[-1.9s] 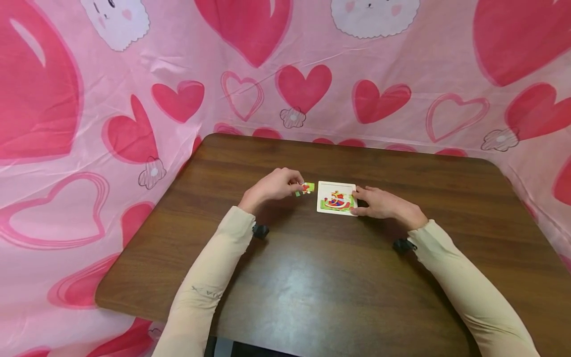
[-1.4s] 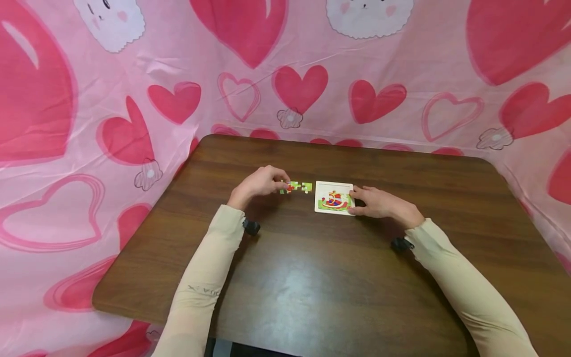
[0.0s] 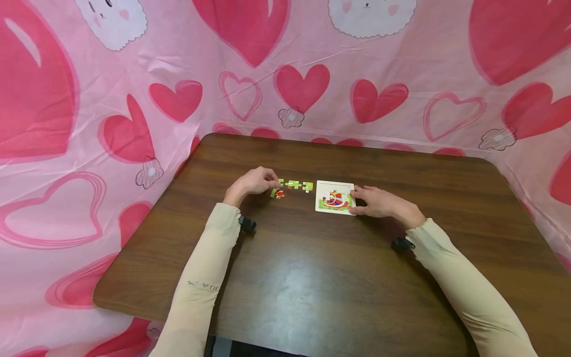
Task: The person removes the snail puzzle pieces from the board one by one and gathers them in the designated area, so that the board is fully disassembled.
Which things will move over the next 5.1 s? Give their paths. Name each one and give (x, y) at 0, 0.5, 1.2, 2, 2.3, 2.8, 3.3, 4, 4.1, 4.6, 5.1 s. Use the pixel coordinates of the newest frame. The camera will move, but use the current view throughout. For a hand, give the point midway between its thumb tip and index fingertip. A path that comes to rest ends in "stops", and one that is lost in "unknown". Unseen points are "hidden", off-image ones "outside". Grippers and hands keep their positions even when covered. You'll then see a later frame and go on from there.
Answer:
red, yellow and purple puzzle piece: (335, 196) (335, 196) (335, 196) (335, 196) (335, 196) (336, 197) (336, 197) (337, 193) (336, 192) (323, 191) (304, 189)
left hand: (278, 185) (295, 175) (322, 180) (334, 191) (335, 195) (332, 197) (332, 197) (337, 191) (337, 190) (321, 185) (302, 184)

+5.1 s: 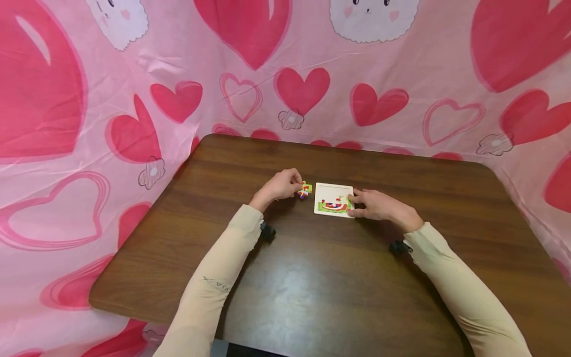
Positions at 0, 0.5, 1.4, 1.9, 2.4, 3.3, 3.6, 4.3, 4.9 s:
red, yellow and purple puzzle piece: (303, 191) (295, 193) (290, 197) stops
left hand: (301, 186) (292, 187) (289, 187) (308, 185) (326, 189) (343, 201) stops

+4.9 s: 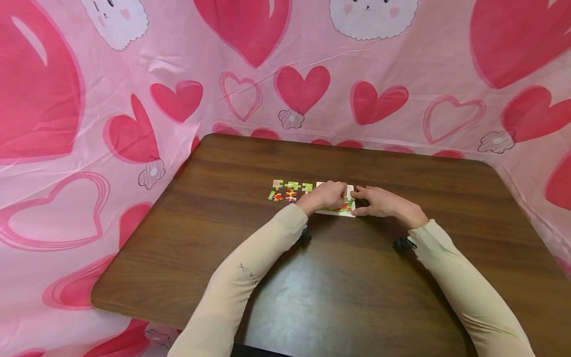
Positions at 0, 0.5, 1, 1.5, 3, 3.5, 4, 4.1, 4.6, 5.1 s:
green and white edge puzzle piece: (347, 198) (341, 195) (324, 195) (311, 194) (308, 199) stops
left hand: (345, 201) (339, 193) (321, 192) (308, 194) (307, 193) (319, 195) (329, 200) stops

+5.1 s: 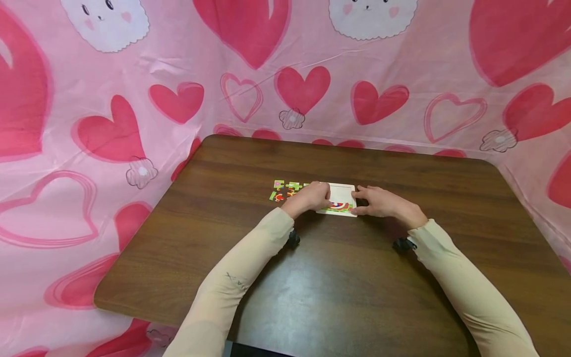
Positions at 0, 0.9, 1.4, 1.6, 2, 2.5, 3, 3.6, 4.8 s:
green corner puzzle piece with red tip: (325, 208) (320, 206) (302, 201) (295, 201) (275, 206) (271, 207) stops
left hand: (330, 204) (323, 198) (304, 195) (297, 195) (276, 200) (272, 201) (282, 195) (311, 190) (340, 204)

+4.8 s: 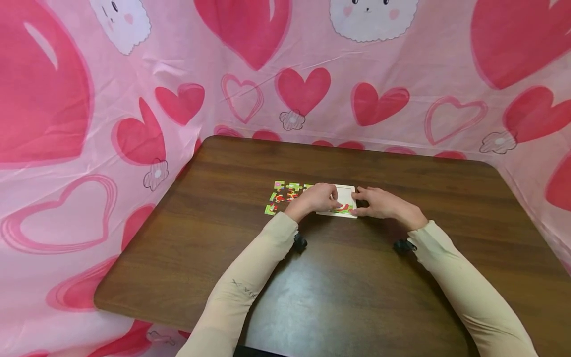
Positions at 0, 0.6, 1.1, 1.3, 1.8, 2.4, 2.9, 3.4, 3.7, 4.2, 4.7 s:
puzzle piece with curved red stripes: (337, 209) (337, 211) (337, 210) (337, 210) (336, 207) (319, 205) (300, 207) (290, 210) stops
left hand: (340, 205) (339, 210) (340, 209) (341, 208) (341, 205) (321, 199) (302, 203) (290, 208) (296, 203) (316, 194) (335, 196)

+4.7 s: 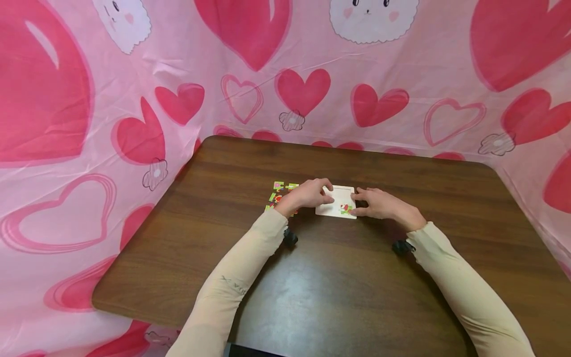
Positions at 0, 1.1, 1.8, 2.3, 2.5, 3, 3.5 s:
green corner puzzle piece with orange pattern: (346, 209) (347, 209) (347, 206) (332, 201) (325, 201) (310, 207) (306, 212)
left hand: (334, 197) (346, 207) (347, 201) (334, 194) (327, 194) (314, 202) (308, 208)

